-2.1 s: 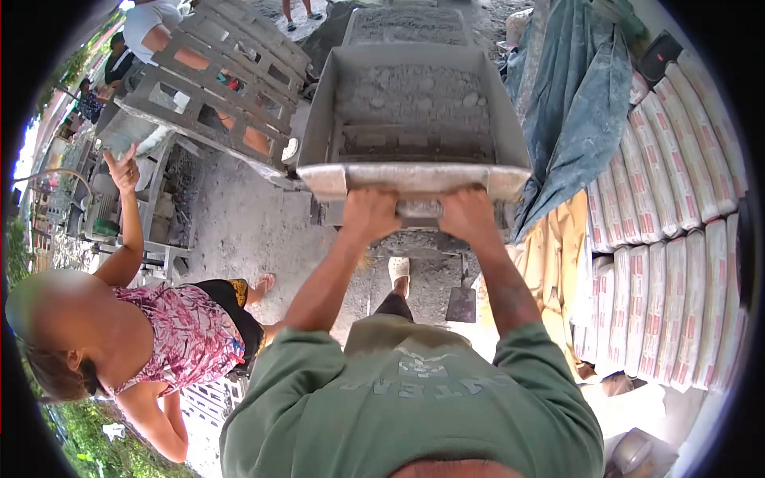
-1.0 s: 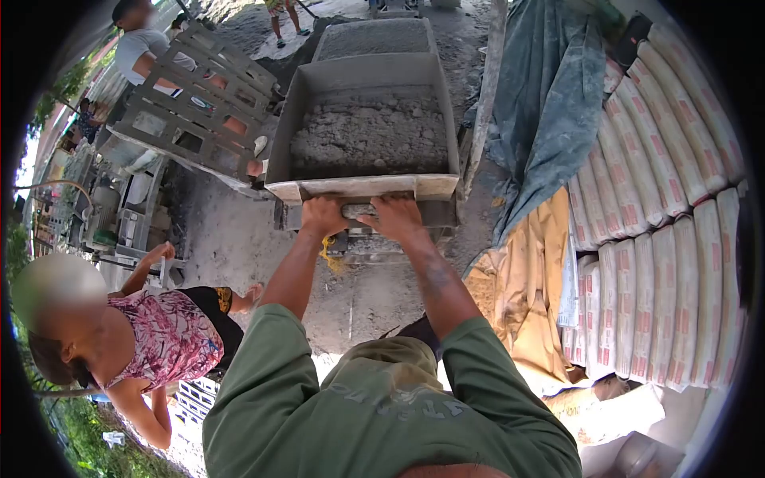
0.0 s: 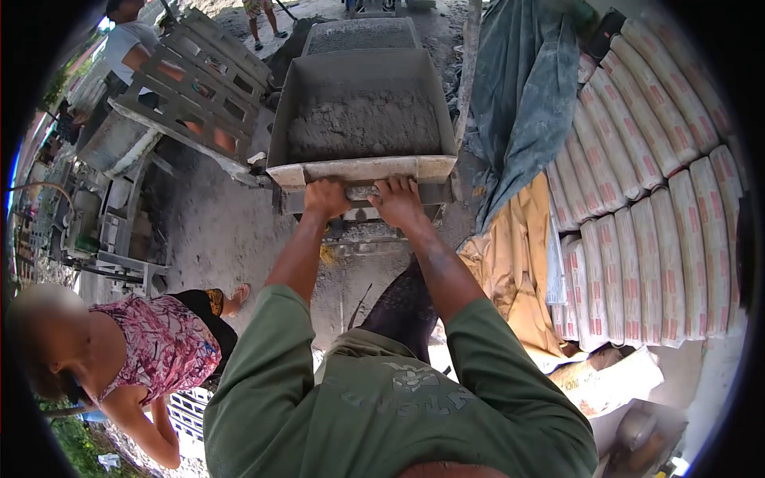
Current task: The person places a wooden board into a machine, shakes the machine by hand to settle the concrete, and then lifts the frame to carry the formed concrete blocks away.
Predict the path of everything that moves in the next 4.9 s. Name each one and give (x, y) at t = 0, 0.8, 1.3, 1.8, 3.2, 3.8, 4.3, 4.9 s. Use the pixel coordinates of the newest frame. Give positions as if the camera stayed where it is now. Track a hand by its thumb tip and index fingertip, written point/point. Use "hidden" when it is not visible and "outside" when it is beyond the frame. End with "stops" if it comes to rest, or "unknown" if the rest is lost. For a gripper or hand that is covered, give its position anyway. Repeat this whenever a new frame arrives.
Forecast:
metal concrete feed box: (362, 119) (364, 118) (366, 117) (366, 117) (359, 96) (358, 81) (363, 127) (360, 51)
left hand: (346, 198)/(342, 187) (343, 197)/(341, 188) (346, 198)/(344, 185) (344, 197)/(342, 189) (349, 149)/(351, 139) (347, 144)/(346, 138) (345, 213)/(347, 204) (350, 93)/(349, 86)
right hand: (370, 199)/(379, 182) (371, 194)/(378, 179) (371, 197)/(380, 182) (371, 199)/(380, 184) (384, 149)/(382, 139) (382, 143)/(379, 132) (387, 212)/(391, 203) (378, 89)/(377, 82)

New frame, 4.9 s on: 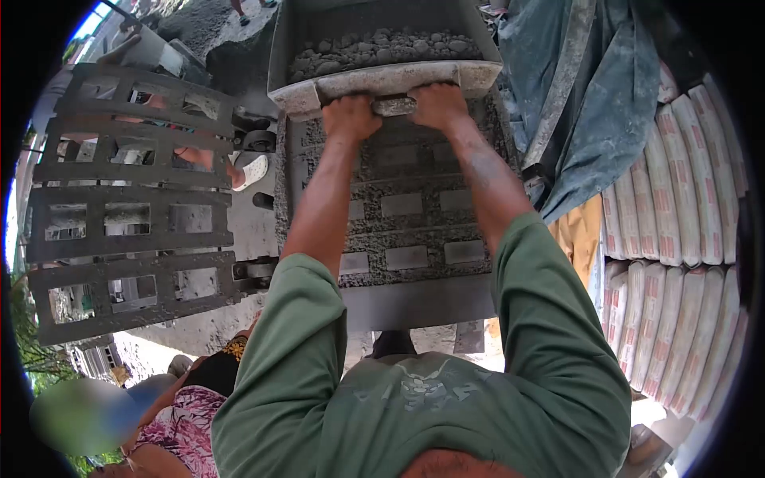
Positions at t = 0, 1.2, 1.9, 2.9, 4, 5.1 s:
metal concrete feed box: (382, 48) (405, 234) (380, 53) (413, 221) stops
left hand: (372, 124)/(369, 109) (394, 360)/(393, 352) (363, 141)/(363, 131) (391, 324)/(384, 307) (382, 323)/(381, 306) (390, 323)/(383, 307)
right hand: (419, 117)/(416, 103) (443, 356)/(441, 349) (422, 141)/(416, 127) (415, 346)/(440, 314) (412, 346)/(436, 312) (412, 337)/(432, 307)

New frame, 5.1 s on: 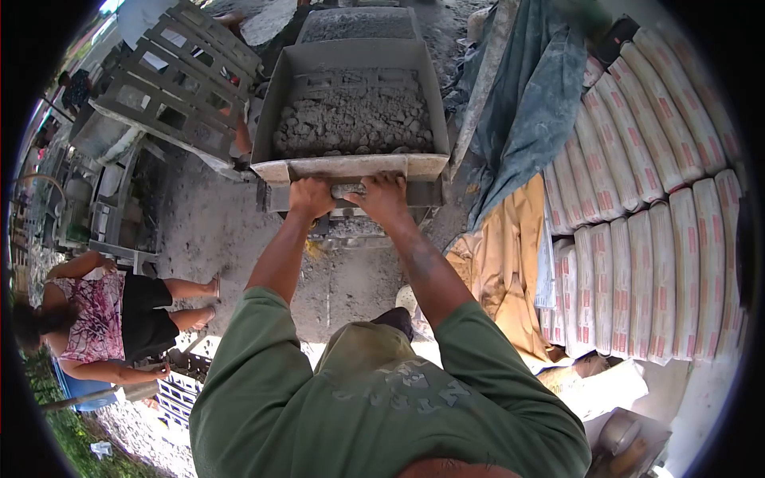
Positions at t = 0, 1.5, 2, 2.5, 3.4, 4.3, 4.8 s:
metal concrete feed box: (353, 112) (346, 65) (345, 61) (338, 120) (349, 56) (339, 110) (345, 39)
left hand: (332, 195)/(329, 184) (342, 118)/(340, 107) (334, 127)/(335, 121) (331, 206)/(331, 196) (337, 94)/(339, 88) (336, 194)/(331, 193) (328, 67)/(326, 55)
right hand: (346, 197)/(365, 181) (370, 91)/(374, 95) (361, 112)/(376, 118) (365, 184)/(376, 188) (361, 81)/(377, 87) (334, 189)/(342, 191) (350, 49)/(359, 54)

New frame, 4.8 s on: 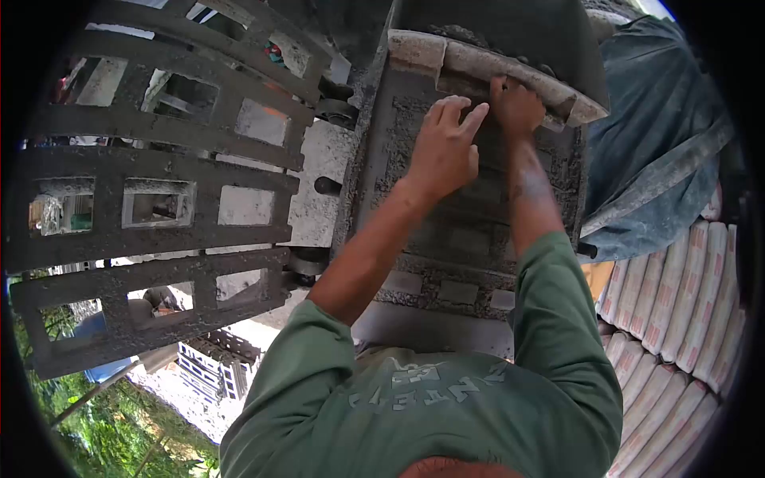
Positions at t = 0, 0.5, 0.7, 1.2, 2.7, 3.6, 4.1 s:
metal concrete feed box: (496, 54) (540, 38) stops
hinged metal grid mold lid: (161, 191) (163, 145) (178, 128) (485, 269) (509, 189) stops
left hand: (475, 138)/(479, 112) (56, 389)/(56, 304) (90, 451)/(61, 364) (589, 334)/(608, 299) (588, 268)/(589, 235) (584, 268)/(585, 235) unknown
right hand: (499, 77)/(506, 84) (541, 243)/(561, 233) (630, 391)/(636, 387) (604, 357)/(602, 336) (557, 293)/(559, 290) stops

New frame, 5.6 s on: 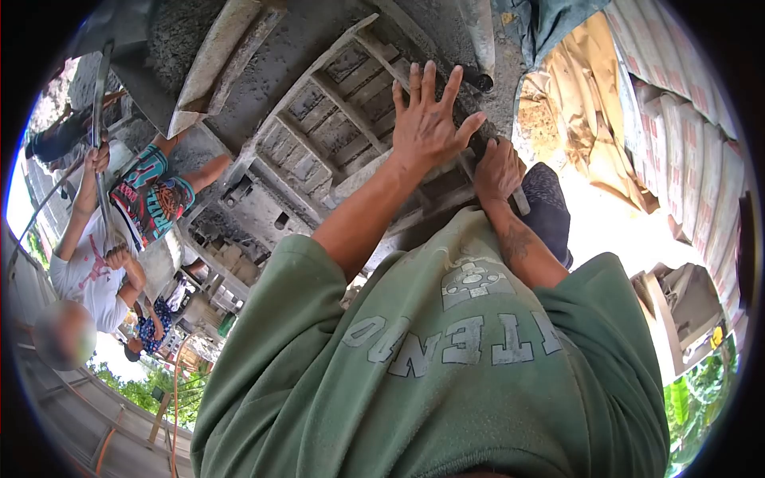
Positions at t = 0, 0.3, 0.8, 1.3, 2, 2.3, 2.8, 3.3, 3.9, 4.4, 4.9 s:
right hand: (490, 141)/(496, 139) (490, 141)/(496, 139) (491, 141)/(497, 138) (491, 143)/(497, 141) (490, 141)/(496, 140) (492, 140)/(497, 140) (491, 140)/(497, 139) (491, 144)/(496, 143) (551, 151)/(582, 131) unknown

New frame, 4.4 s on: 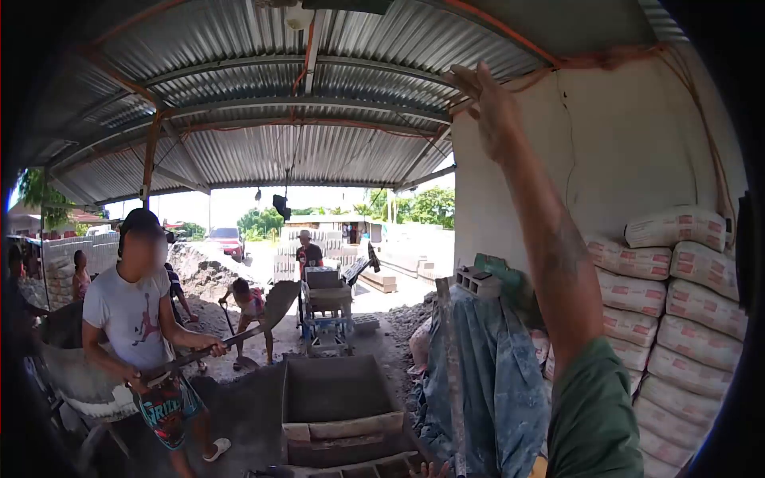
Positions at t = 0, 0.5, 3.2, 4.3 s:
long metal lever bar: (454, 370) (454, 370) outside hidden
right hand: (481, 64)/(454, 71) (564, 119)/(524, 133) (706, 305)/(694, 313) unknown

